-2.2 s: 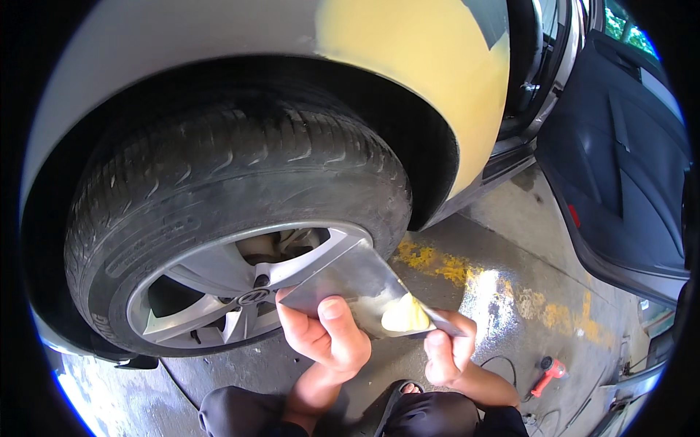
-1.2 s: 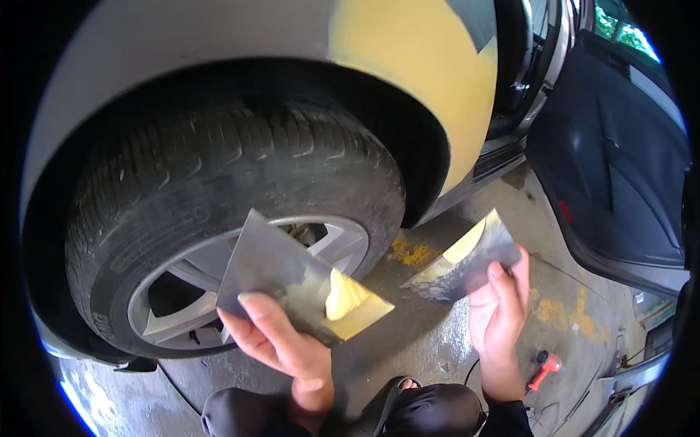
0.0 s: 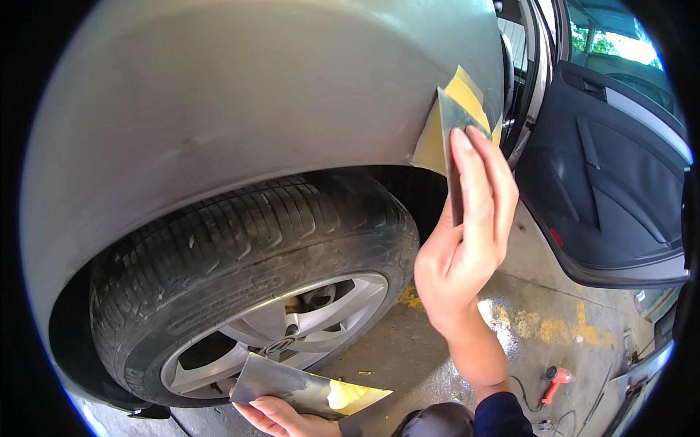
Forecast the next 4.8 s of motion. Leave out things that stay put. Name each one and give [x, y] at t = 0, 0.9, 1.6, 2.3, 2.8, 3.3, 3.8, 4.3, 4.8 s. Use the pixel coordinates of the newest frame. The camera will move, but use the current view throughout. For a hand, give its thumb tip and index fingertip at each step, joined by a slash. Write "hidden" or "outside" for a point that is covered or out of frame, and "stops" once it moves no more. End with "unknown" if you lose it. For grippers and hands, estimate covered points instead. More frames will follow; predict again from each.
metal putty spreader: [459, 140] [489, 135] [441, 225] [450, 183] [472, 111] [421, 209] [474, 105] [421, 203] [497, 325]
right hand: [467, 192]/[467, 141] [496, 180]/[499, 133] [441, 248]/[445, 215] [440, 220]/[442, 180] [489, 160]/[485, 108] [406, 232]/[410, 201] [492, 150]/[483, 102] [404, 227]/[410, 195] [518, 339]/[544, 290]

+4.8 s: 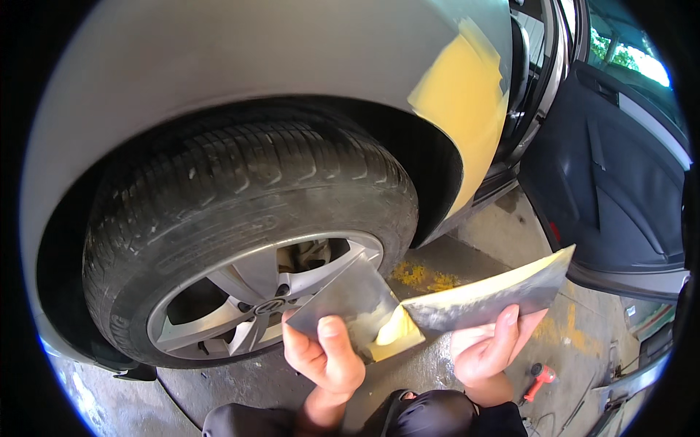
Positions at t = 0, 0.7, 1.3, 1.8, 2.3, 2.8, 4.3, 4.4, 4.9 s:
metal putty spreader: [355, 311] [345, 310] [313, 323] [288, 331] [377, 303] [410, 277] [349, 300] [349, 298] [339, 299]
metal putty spreader: [492, 297] [494, 211] [487, 72] [424, 154] [504, 284] [469, 299] [509, 109] [506, 115] [467, 160]
left hand: [326, 318]/[320, 301] [306, 322]/[302, 296] [261, 327]/[243, 310] [265, 339]/[262, 315] [343, 312]/[340, 284] [381, 286]/[375, 266] [310, 304]/[280, 288] [310, 300]/[281, 289] [314, 298]/[289, 282]
right hand: [512, 314]/[542, 268] [511, 246]/[510, 210] [492, 129]/[490, 71] [416, 187]/[419, 145] [515, 311]/[536, 270] [473, 314]/[474, 298] [519, 137]/[517, 110] [510, 158]/[514, 117] [456, 185]/[469, 157]

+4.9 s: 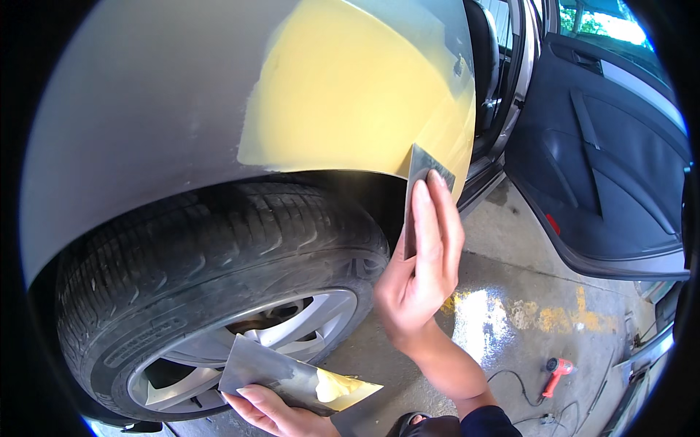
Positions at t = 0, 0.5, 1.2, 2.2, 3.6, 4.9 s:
metal putty spreader: [287, 378] [307, 368] [369, 333] [315, 360] [322, 359] [323, 352]
metal putty spreader: [424, 188] [443, 304] [455, 347] [503, 158] [463, 300] [490, 259]
left hand: [254, 385]/[234, 361] [276, 384]/[245, 348] [348, 340]/[344, 325] [273, 373]/[265, 347] [288, 376]/[271, 342] [282, 369]/[277, 341]
right hand: [415, 222]/[424, 186] [464, 333]/[465, 306] [439, 387]/[428, 381] [521, 170]/[511, 136] [466, 327]/[489, 299] [505, 277]/[512, 255]

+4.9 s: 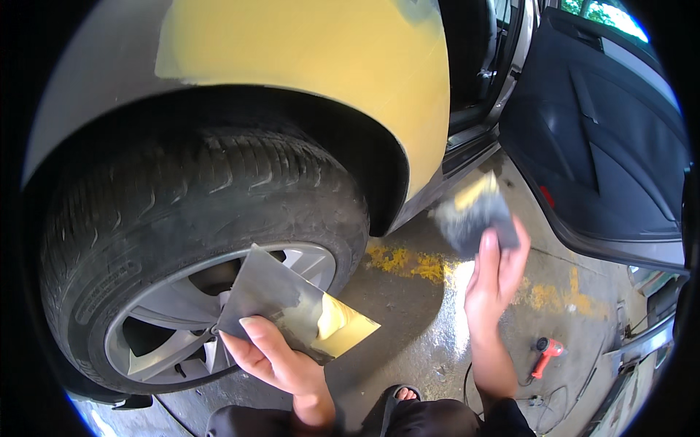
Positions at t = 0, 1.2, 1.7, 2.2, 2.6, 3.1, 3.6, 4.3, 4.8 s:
metal putty spreader: [287, 307] [269, 320] [278, 312] [337, 289] [353, 281] [290, 306] [282, 305] [277, 319] [274, 318]
metal putty spreader: [476, 219] [437, 145] [400, 227] [422, 308] [423, 306] [467, 177] [463, 145] [442, 157] [407, 181]
left hand: [242, 323]/[240, 294] [222, 332]/[210, 304] [237, 325]/[218, 295] [304, 302]/[295, 275] [331, 295]/[327, 273] [246, 321]/[235, 290] [237, 320]/[235, 290] [245, 333]/[214, 308] [230, 329]/[209, 310]
right hand: [493, 239]/[500, 215] [440, 175]/[447, 124] [413, 250]/[411, 223] [429, 327]/[419, 311] [406, 343]/[399, 334] [481, 186]/[489, 160] [472, 161]/[469, 136] [438, 176]/[449, 141] [406, 207]/[415, 176]

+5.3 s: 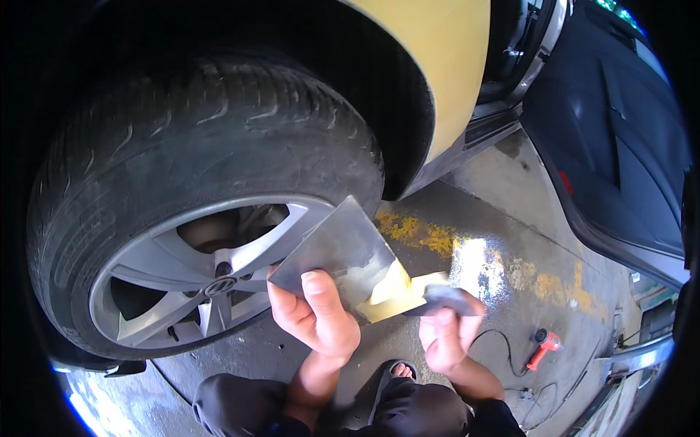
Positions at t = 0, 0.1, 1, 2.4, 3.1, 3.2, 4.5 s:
metal putty spreader: [345, 260] [349, 256] [321, 255] [298, 266] [346, 242] [348, 242] [312, 248]
metal putty spreader: [437, 296] [443, 289] [489, 161] [413, 142] [438, 279] [438, 270] [478, 133]
left hand: [306, 279]/[306, 241] [310, 273]/[308, 240] [276, 260]/[274, 233] [247, 275]/[243, 245] [316, 247]/[318, 227] [318, 247]/[322, 227] [272, 252]/[269, 229]
right hand: [446, 316]/[448, 289] [444, 310]/[444, 287] [500, 175]/[501, 154] [413, 185]/[424, 150] [436, 299]/[435, 276] [432, 302]/[430, 284] [481, 144]/[482, 125]

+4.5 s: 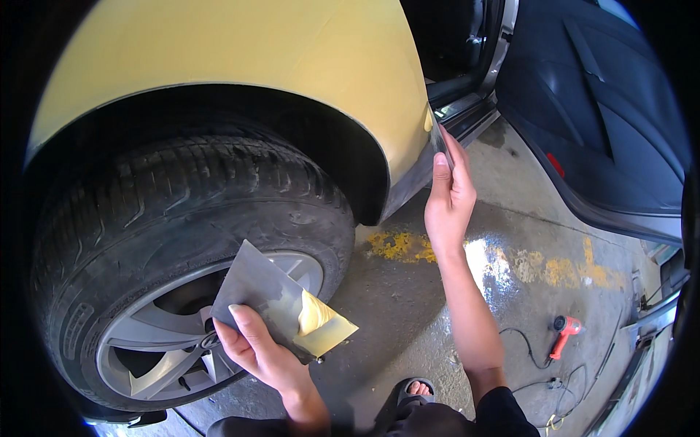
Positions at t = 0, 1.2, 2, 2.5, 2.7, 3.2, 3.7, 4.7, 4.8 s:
metal putty spreader: [275, 303] [309, 299] [320, 287] [311, 298] [307, 298] [300, 297] [298, 300] [319, 300] [315, 297]
metal putty spreader: [440, 142] [435, 305] [407, 316] [449, 164] [443, 152] [437, 151] [419, 168] [410, 324] [413, 323]
left hand: [236, 313]/[233, 289] [274, 311]/[269, 288] [294, 288]/[296, 281] [274, 308]/[273, 286] [272, 306]/[271, 287] [265, 308]/[263, 288] [261, 313]/[256, 289] [287, 311]/[287, 288] [283, 312]/[286, 288]
right hand: [444, 155]/[443, 132] [447, 322]/[447, 296] [398, 353]/[382, 348] [458, 179]/[455, 158] [453, 166]/[449, 146] [443, 164]/[442, 143] [416, 181]/[423, 157] [423, 340]/[422, 315] [416, 334]/[411, 313]

